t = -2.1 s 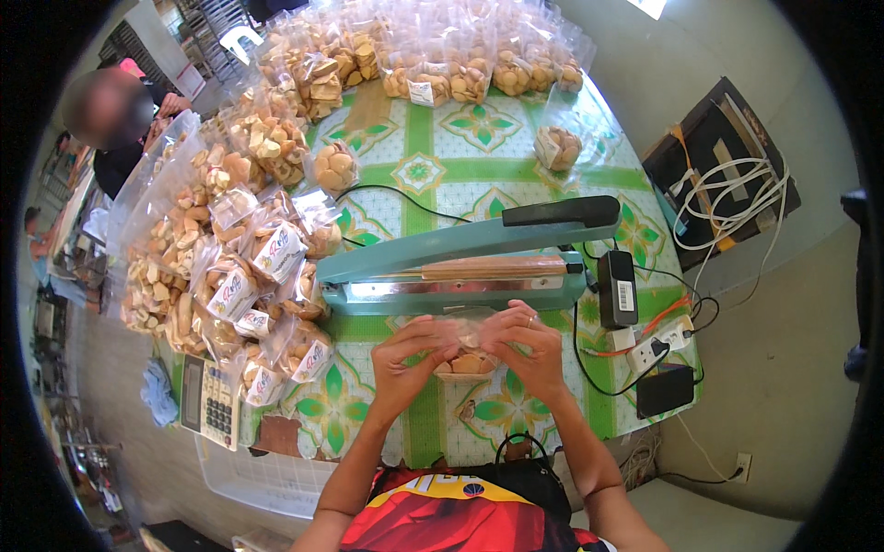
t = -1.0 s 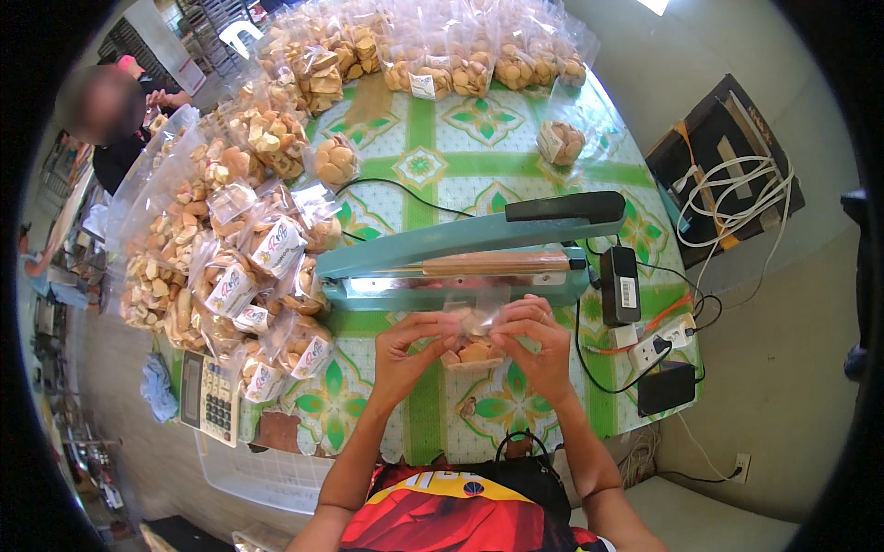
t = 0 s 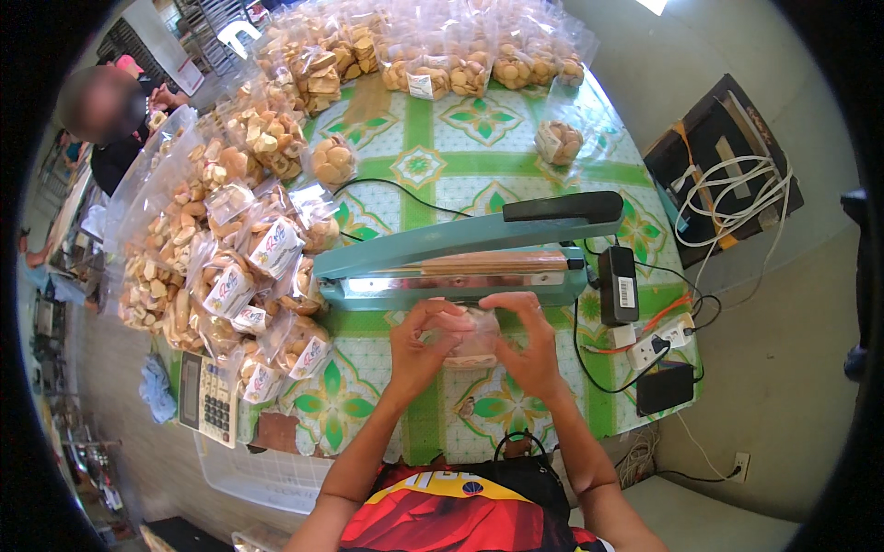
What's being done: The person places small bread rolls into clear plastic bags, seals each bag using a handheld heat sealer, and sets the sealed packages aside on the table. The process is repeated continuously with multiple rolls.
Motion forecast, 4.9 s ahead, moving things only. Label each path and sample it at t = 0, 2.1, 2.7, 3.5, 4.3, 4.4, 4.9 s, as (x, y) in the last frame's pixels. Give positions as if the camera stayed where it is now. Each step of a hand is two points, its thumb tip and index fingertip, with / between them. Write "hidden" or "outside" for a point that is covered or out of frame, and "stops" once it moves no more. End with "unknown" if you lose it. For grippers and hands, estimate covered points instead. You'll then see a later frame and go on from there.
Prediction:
left hand: (468, 337)/(455, 301) (454, 343)/(457, 332) (457, 348)/(455, 333) (456, 346)/(455, 333) (452, 346)/(457, 332) (452, 350)/(457, 335) (462, 357)/(463, 340)
right hand: (491, 331)/(498, 317) (477, 346)/(474, 333) (487, 344)/(482, 336) (481, 346)/(463, 331) (478, 341)/(474, 332) (479, 345)/(477, 337) (490, 348)/(488, 341)

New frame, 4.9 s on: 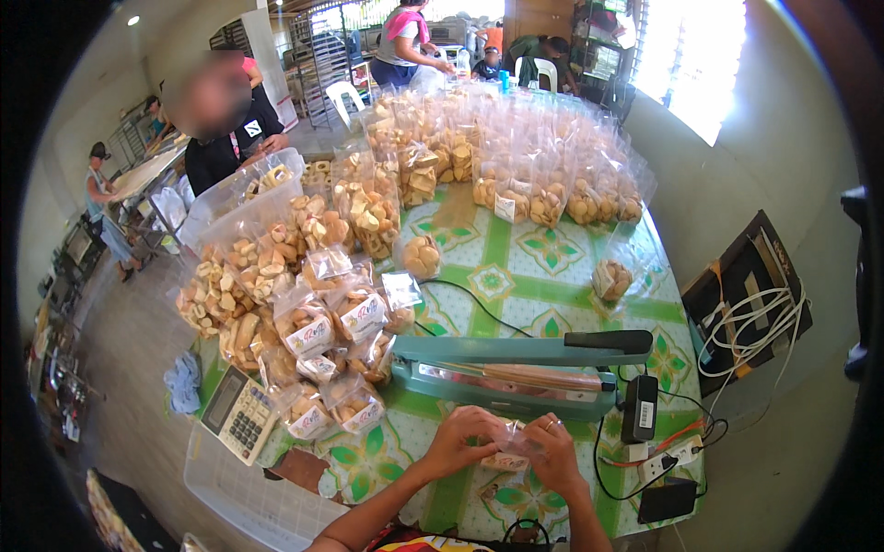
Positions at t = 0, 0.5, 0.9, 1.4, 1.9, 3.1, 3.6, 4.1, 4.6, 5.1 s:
clear labeled bag of bread rolls: (507, 447) (506, 446) (506, 448) (519, 465) (532, 410) (537, 406) stops
left hand: (496, 448)/(501, 435) (491, 442)/(498, 433) (490, 442)/(494, 435) (486, 431)/(530, 439) (497, 387)/(549, 401) (504, 383)/(552, 399) stops
right hand: (523, 444)/(523, 439) (519, 442)/(523, 435) (514, 447)/(519, 437) (536, 438)/(535, 432) (537, 379)/(546, 362) stops

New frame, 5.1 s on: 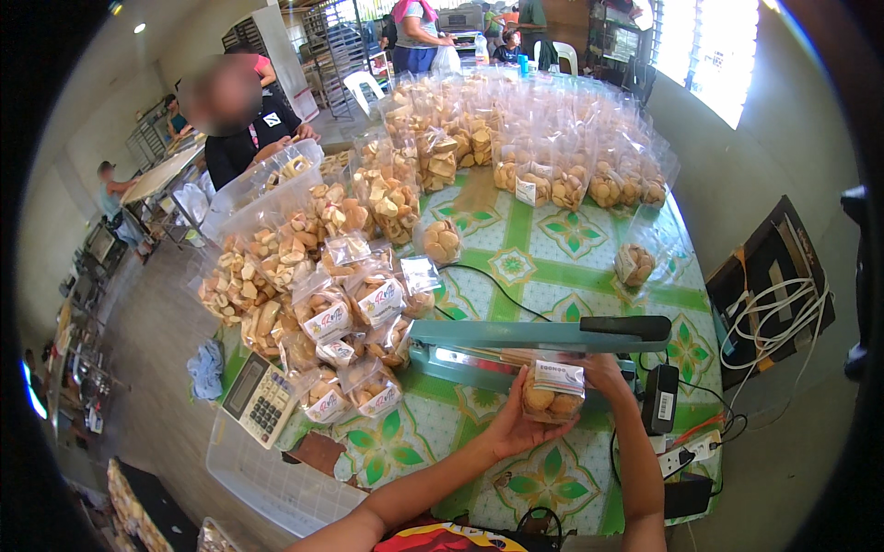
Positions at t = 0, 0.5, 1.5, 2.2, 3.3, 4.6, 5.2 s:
left hand: (520, 366)/(568, 384) (539, 364)/(580, 387) (510, 365)/(561, 382) (504, 363)/(557, 378) (503, 365)/(559, 380) (513, 368)/(561, 382) (511, 368)/(560, 384)
right hand: (561, 362)/(571, 351) (573, 362)/(577, 354) (546, 356)/(560, 342) (543, 357)/(559, 319) (572, 321)/(574, 320) (544, 327)/(547, 333) (544, 326)/(550, 333)

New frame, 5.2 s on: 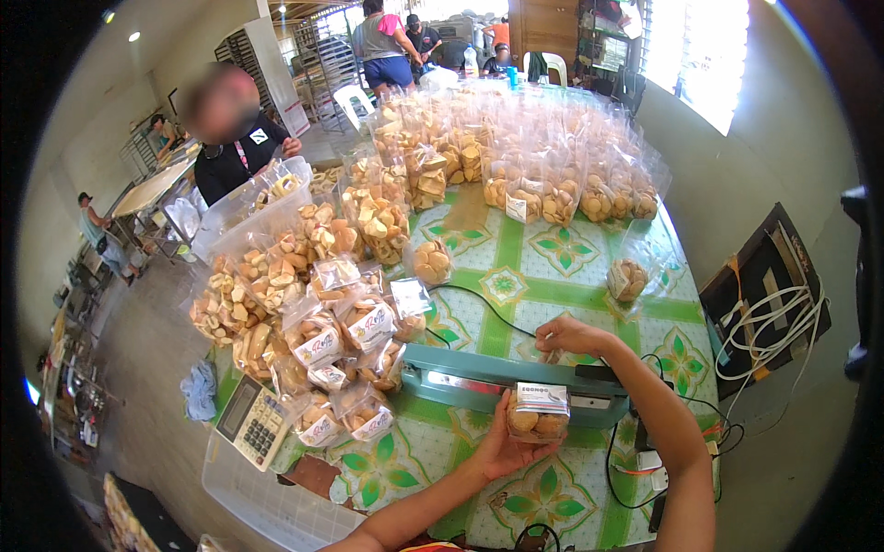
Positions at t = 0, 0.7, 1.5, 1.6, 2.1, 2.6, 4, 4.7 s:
clear labeled bag of bread rolls: (537, 411) (536, 412) (535, 411) (534, 412) (535, 413) (536, 413) (537, 413) (530, 458)
right hand: (536, 346)/(542, 352) (534, 345)/(543, 352) (570, 347)/(584, 353) (574, 349)/(585, 358) (568, 350)/(579, 367) (569, 352)/(578, 367) (595, 333)/(598, 332) (545, 428)/(548, 420)

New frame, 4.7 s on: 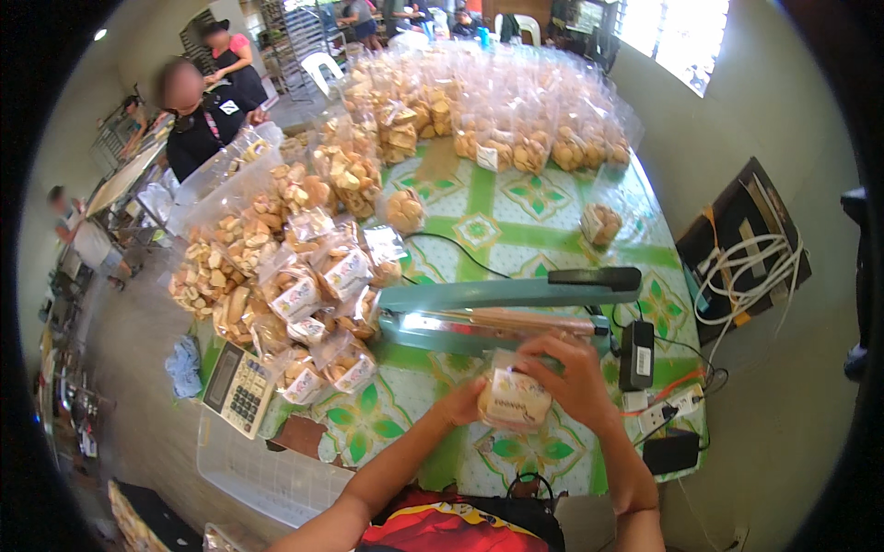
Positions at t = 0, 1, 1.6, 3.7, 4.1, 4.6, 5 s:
clear labeled bag of bread rolls: (514, 396) (491, 403) (500, 405) (370, 215) stops
clear bag of bread rolls: (601, 222) (601, 222) (601, 222) (716, 325) (523, 423) (491, 394) (498, 412)
left hand: (477, 379)/(515, 379) (485, 404)/(480, 396) (495, 425)/(508, 379) (514, 429)/(522, 392) (525, 466)/(514, 378) (443, 377)/(465, 354) (474, 382)/(488, 379)
right hand: (527, 364)/(529, 356) (498, 409)/(502, 401) (541, 408)/(544, 406) (775, 254)/(775, 254) (567, 428)/(568, 420) (549, 391)/(542, 373) (522, 400)/(517, 387)

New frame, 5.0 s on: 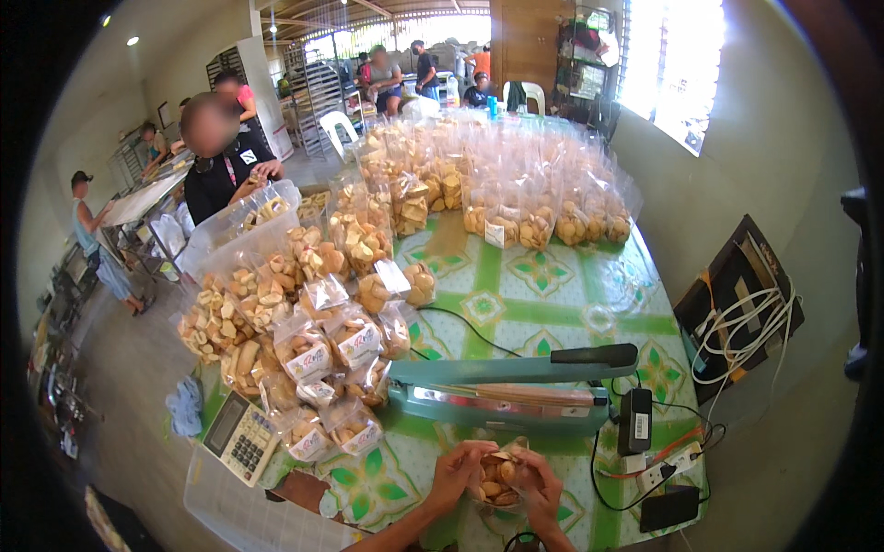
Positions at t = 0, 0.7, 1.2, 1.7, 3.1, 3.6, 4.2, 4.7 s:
left hand: (477, 450)/(491, 447) (485, 433)/(483, 419) (483, 437)/(483, 426) (487, 481)/(487, 458) (497, 469)/(503, 458) (497, 464)/(504, 455) stops
right hand: (523, 466)/(519, 455) (527, 453)/(529, 451) (526, 457)/(527, 454) (511, 490)/(520, 471) (519, 473)/(523, 465) (520, 467)/(521, 458) stops

